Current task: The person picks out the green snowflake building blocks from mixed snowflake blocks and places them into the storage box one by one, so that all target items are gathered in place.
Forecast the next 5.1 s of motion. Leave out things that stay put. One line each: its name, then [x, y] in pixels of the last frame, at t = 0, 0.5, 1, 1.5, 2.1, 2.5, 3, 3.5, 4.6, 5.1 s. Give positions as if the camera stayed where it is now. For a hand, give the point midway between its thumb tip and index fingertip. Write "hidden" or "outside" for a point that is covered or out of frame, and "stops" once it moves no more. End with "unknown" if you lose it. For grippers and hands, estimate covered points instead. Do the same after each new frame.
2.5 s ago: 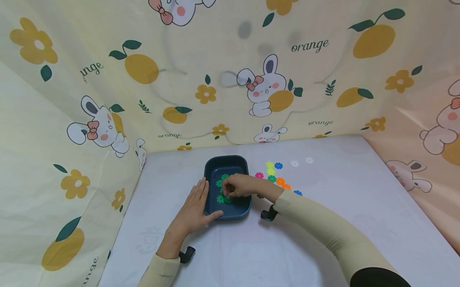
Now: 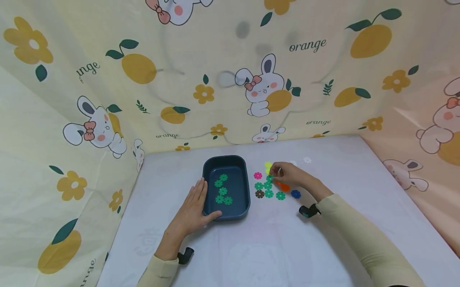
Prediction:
green snowflake block: [270, 179] [270, 178] [270, 178] [270, 177] [264, 171] [253, 169] [239, 177] [231, 184] [231, 193] [232, 193]
right hand: [276, 178] [274, 179] [274, 178] [274, 177] [269, 170] [258, 168] [243, 175] [234, 182] [234, 188] [241, 178]

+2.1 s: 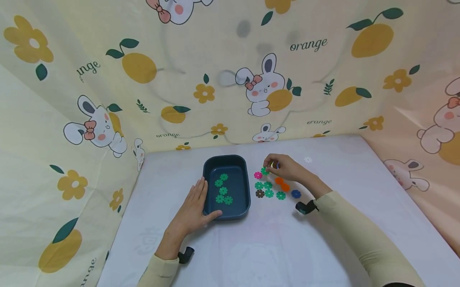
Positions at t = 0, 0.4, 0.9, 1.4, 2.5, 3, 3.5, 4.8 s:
green snowflake block: [264, 171] [254, 169] [239, 177] [231, 184] [231, 192] stops
right hand: [269, 169] [258, 167] [243, 175] [234, 182] [234, 187] [242, 178] [265, 178] [285, 196]

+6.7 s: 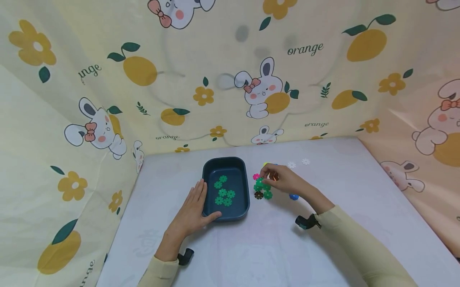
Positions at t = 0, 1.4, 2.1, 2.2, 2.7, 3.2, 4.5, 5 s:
green snowflake block: [260, 183] [226, 180] [227, 185] stops
right hand: [266, 180] [232, 178] [232, 181] [232, 180] [243, 172] [262, 176] [271, 185] [272, 183]

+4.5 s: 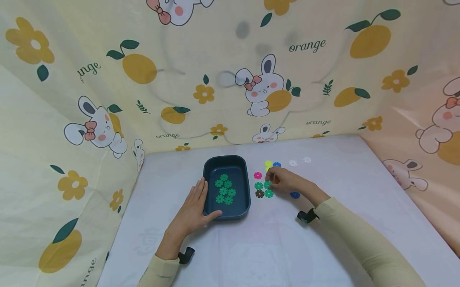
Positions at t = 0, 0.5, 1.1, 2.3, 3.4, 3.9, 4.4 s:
green snowflake block: [268, 185] [268, 184] [257, 171] [233, 172] [233, 178] stops
right hand: [272, 184] [273, 182] [262, 169] [237, 169] [236, 175] [237, 168] [257, 168]

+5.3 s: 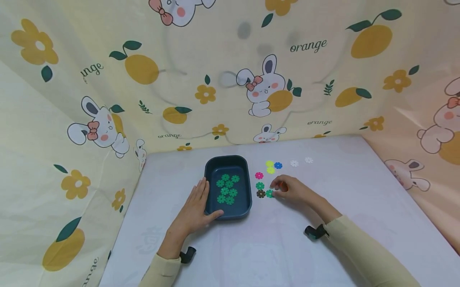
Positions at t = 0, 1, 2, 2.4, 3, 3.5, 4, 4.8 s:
green snowflake block: [270, 193] [271, 194] [247, 182] [236, 189] [234, 198] [236, 200] stops
right hand: [276, 191] [276, 193] [252, 180] [242, 186] [236, 195] [238, 197] [240, 190] [259, 179]

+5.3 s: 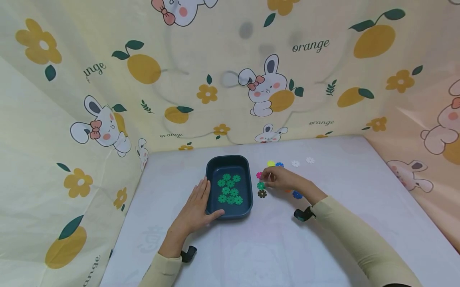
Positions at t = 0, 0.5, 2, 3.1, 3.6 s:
green snowflake block: [261, 186] [261, 185] [260, 174] [237, 180] [237, 184]
right hand: [267, 183] [265, 185] [264, 173] [241, 177] [240, 183]

